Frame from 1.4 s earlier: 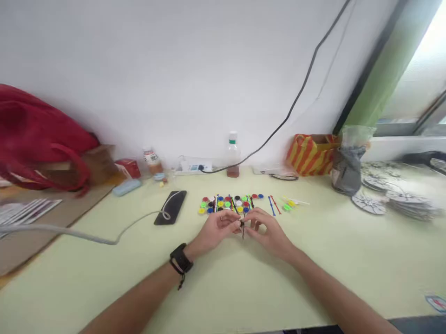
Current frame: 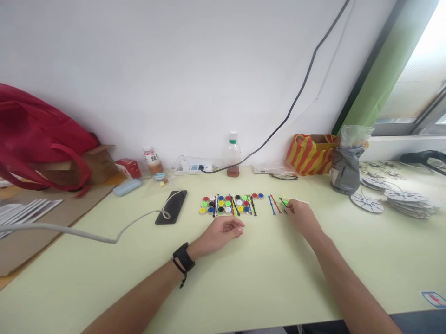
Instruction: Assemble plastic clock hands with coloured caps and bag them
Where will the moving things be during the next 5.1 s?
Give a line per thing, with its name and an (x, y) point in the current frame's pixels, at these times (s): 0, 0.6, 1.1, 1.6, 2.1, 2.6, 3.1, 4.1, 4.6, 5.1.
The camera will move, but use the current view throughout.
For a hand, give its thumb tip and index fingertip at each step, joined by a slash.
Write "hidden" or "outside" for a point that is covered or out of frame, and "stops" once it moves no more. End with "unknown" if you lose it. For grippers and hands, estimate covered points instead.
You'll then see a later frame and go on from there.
blue clock hand: (272, 206) (272, 213) (264, 216) (264, 202) (267, 199) (271, 208) (250, 234) (241, 224) stops
blue cap: (261, 196) (261, 196) (261, 196) (261, 196) (261, 195) (265, 208) (243, 235) (240, 225) stops
left hand: (244, 230)/(245, 230) (245, 231)/(245, 231) (245, 232)/(245, 231) (245, 232)/(246, 232) (246, 232)/(246, 232) (245, 232)/(246, 232) (247, 242)/(246, 236) (247, 238)/(246, 224) (245, 227)/(246, 220) (241, 227)/(242, 223)
right hand: (289, 210)/(288, 212) (274, 210)/(270, 213) (269, 215)/(265, 217) (271, 207)/(269, 208) (274, 209)/(266, 206) (271, 208)/(280, 217) (251, 236)/(249, 234) (250, 223)/(247, 225) (247, 223)/(247, 223) (246, 222)/(246, 224)

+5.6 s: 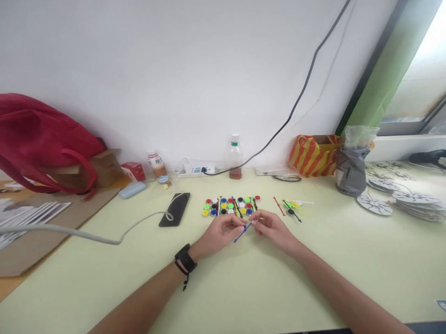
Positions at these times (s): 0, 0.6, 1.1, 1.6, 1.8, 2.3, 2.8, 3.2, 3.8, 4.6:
left hand: (245, 231)/(245, 230) (242, 224)/(240, 220) (244, 226)/(241, 221) (243, 226)/(240, 221) (243, 226)/(240, 221) (244, 227)/(242, 221) (243, 225)/(240, 220) (243, 225)/(241, 220) (242, 223)/(241, 221) (244, 231)/(242, 226)
right hand: (250, 222)/(249, 222) (247, 236)/(262, 246) (247, 228)/(248, 225) (250, 226)/(261, 243) (249, 225)/(259, 237) (249, 227)/(252, 233) (252, 226)/(269, 246) (251, 224)/(252, 233) (253, 220)/(268, 245) (248, 228)/(246, 226)

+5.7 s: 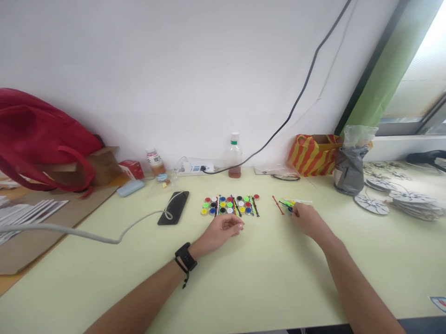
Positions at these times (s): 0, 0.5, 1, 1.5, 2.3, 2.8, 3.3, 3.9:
red clock hand: (277, 205) (277, 205) (277, 203) (273, 201) (264, 199) (263, 197) (265, 198) (272, 209)
red cap: (256, 197) (256, 197) (256, 197) (256, 197) (256, 197) (256, 196) (256, 197) (267, 216)
right hand: (296, 215)/(295, 219) (283, 204)/(280, 203) (280, 207)/(277, 208) (273, 205)/(273, 201) (270, 198)/(265, 195) (266, 196)/(261, 195) (266, 196)/(260, 196) (275, 199)/(269, 196)

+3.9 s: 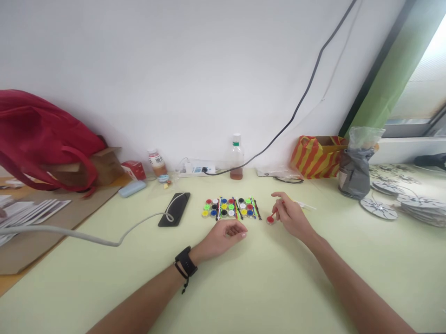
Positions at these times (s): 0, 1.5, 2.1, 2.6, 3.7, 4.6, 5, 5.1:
red clock hand: (275, 213) (246, 224) (243, 224) (246, 221) (246, 226) (244, 225) stops
red cap: (270, 219) (243, 225) stops
left hand: (247, 234)/(247, 235) (246, 227)/(250, 221) (245, 230)/(242, 225) (241, 231)/(244, 236) (243, 225)/(242, 219) (242, 224)/(240, 218) stops
right hand: (278, 202)/(271, 199) (246, 223)/(249, 220) (249, 219)/(246, 214) (248, 219)/(245, 216) (254, 215)/(249, 209) (251, 217)/(251, 226) (252, 220)/(254, 196) (253, 220)/(260, 192)

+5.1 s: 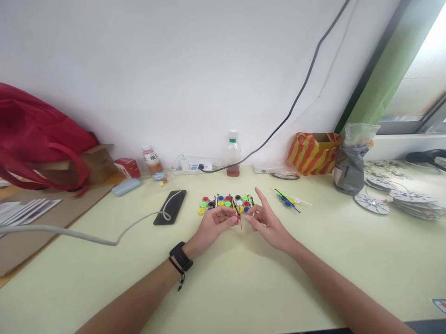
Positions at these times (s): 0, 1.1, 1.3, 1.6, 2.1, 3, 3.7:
red clock hand: (240, 220) (240, 222) (239, 224) (239, 222) (240, 222) (274, 189) (278, 210)
red cap: (238, 219) (239, 220) (237, 221) (238, 221) (239, 222) (274, 192) (277, 211)
left hand: (237, 220)/(236, 214) (237, 219)/(235, 216) (237, 218)/(235, 216) (238, 220)/(236, 217) (239, 221)/(238, 217) (243, 223)/(241, 222) (243, 225)/(242, 225)
right hand: (249, 217)/(256, 189) (246, 223)/(243, 223) (248, 222)/(243, 207) (245, 224)/(261, 243) (244, 223)/(245, 225) (278, 194)/(274, 194) (280, 196)/(292, 188)

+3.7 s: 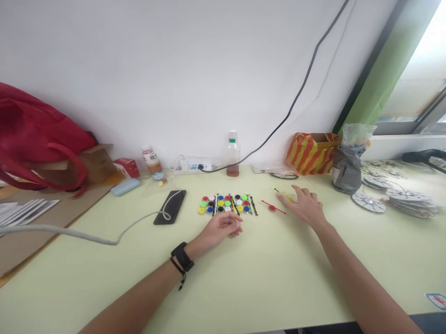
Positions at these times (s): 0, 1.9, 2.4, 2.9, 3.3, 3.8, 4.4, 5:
black clock hand with black cap: (280, 194) (276, 205) stops
green clock hand with green cap: (285, 196) (275, 203) stops
yellow clock hand with yellow cap: (291, 198) (282, 207) stops
clear plastic bag: (272, 170) (272, 170) (272, 170) (272, 170) (273, 168) (260, 158) (246, 185) (242, 187)
left hand: (243, 224)/(242, 224) (244, 226)/(243, 228) (244, 226)/(243, 228) (262, 205)/(263, 207) (244, 181)/(245, 181) (244, 172)/(238, 149) (242, 182)/(243, 173) (238, 172)/(236, 162)

